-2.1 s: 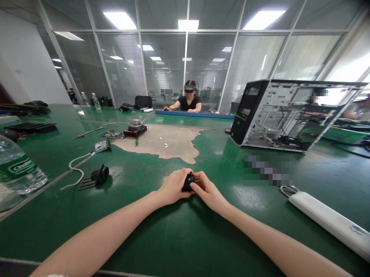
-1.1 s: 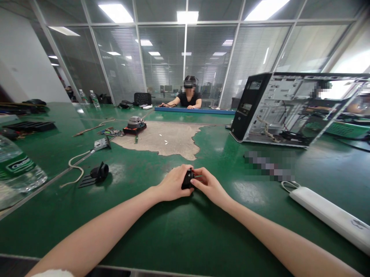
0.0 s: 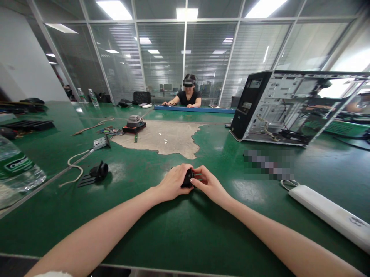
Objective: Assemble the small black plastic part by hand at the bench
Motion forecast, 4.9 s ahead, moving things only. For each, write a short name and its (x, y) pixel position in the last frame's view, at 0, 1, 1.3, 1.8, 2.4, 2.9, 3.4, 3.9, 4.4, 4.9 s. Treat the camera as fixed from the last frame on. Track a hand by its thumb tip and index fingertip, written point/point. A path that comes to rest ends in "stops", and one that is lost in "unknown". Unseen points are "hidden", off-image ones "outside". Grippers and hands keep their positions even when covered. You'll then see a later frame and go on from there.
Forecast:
right hand: (192, 180)/(193, 175) (192, 179)/(193, 174) (193, 178)/(194, 175) (193, 179)/(194, 175) (193, 178)/(194, 174) (198, 174)/(201, 168) (191, 182)/(191, 176) stops

